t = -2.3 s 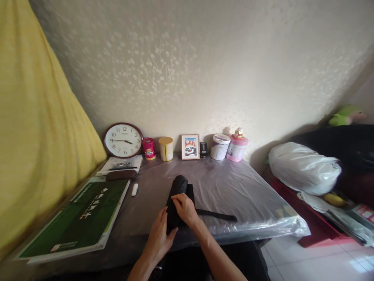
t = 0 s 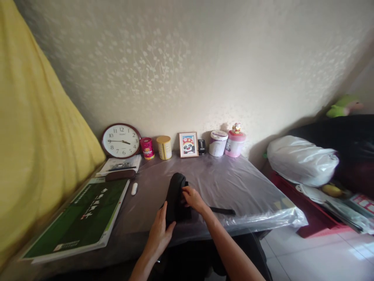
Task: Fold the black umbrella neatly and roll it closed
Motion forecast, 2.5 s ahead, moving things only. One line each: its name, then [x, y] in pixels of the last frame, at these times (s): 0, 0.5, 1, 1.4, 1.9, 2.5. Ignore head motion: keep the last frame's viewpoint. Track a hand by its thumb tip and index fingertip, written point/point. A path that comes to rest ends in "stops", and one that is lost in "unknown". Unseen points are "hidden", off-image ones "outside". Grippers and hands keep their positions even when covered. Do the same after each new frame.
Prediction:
right hand: [184, 193]/[179, 190] [177, 196]/[170, 186] [167, 192]/[163, 195] [165, 195]/[159, 196] [166, 185]/[162, 182] [189, 181]/[185, 179]

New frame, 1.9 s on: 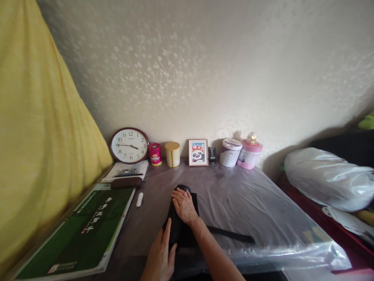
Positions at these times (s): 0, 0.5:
right hand: [174, 199]/[169, 195] [199, 195]/[195, 192]

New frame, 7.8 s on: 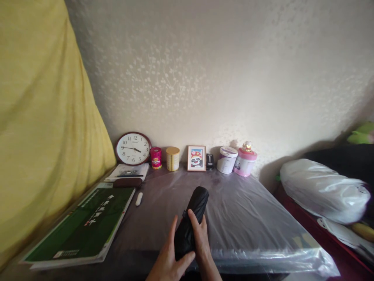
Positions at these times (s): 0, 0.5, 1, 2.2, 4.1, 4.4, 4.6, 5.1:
black folding umbrella: [192, 222] [186, 221] [185, 220] [183, 223] [179, 223] [180, 223] [180, 222] [181, 219]
left hand: [186, 254]/[176, 219] [177, 248]/[179, 220] [178, 247]/[182, 220] [171, 263]/[174, 226] [166, 265]/[170, 229] [168, 263]/[172, 227] [168, 262]/[172, 226] [166, 265]/[176, 226]
right hand: [192, 211]/[192, 210] [186, 216]/[189, 208] [193, 221]/[192, 220] [187, 216]/[184, 215] unknown

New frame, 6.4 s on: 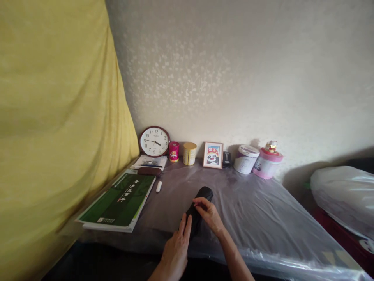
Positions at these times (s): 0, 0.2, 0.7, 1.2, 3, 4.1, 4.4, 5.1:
black folding umbrella: [198, 210] [198, 210] [190, 210] [193, 210] [203, 210] [217, 218] stops
left hand: [176, 247]/[190, 217] [179, 244]/[188, 216] [169, 223]/[173, 206] [164, 229]/[175, 205] [200, 238]/[199, 228] [196, 250]/[199, 216] [196, 255]/[202, 222] [201, 250]/[204, 220]
right hand: [198, 207]/[194, 202] [214, 212]/[210, 208] [224, 211]/[220, 208] [227, 212]/[223, 210] [219, 218]/[218, 220] [223, 199]/[221, 196] [209, 193]/[208, 189] [201, 200]/[196, 203]

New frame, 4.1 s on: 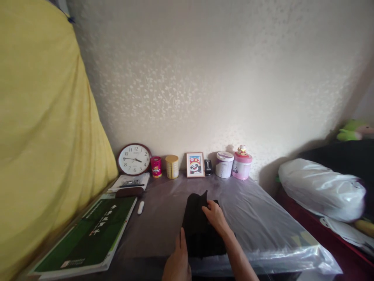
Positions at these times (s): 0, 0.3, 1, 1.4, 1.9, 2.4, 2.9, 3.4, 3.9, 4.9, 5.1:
left hand: [182, 267]/[183, 229] [182, 273]/[187, 235] [187, 266]/[189, 232] [184, 248]/[191, 230] [183, 251]/[191, 231] [186, 271]/[190, 229] [187, 272]/[190, 230] [189, 268]/[186, 237] [194, 261]/[193, 233] [185, 268]/[189, 231] [186, 266]/[189, 230]
right hand: [204, 206]/[202, 203] [191, 202]/[190, 199] [184, 211]/[180, 215] [188, 207]/[184, 210] [201, 195]/[201, 192] [220, 220]/[222, 218] [201, 203]/[201, 200] [187, 210]/[186, 206] [184, 218]/[178, 219] [213, 200]/[211, 198] [225, 214]/[224, 215]

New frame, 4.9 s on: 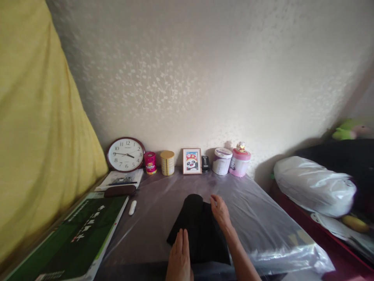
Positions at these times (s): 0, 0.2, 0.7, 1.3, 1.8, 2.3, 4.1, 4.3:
left hand: [181, 273]/[185, 233] [182, 272]/[185, 232] [182, 271]/[185, 232] [183, 271]/[184, 234] [184, 268]/[180, 242] [191, 262]/[195, 247] [179, 264]/[183, 226] [179, 264]/[182, 226]
right hand: [211, 200]/[209, 197] [224, 214]/[222, 215] [215, 213]/[216, 212] [187, 202]/[189, 198] [184, 208]/[184, 202] [183, 212]/[180, 210] unknown

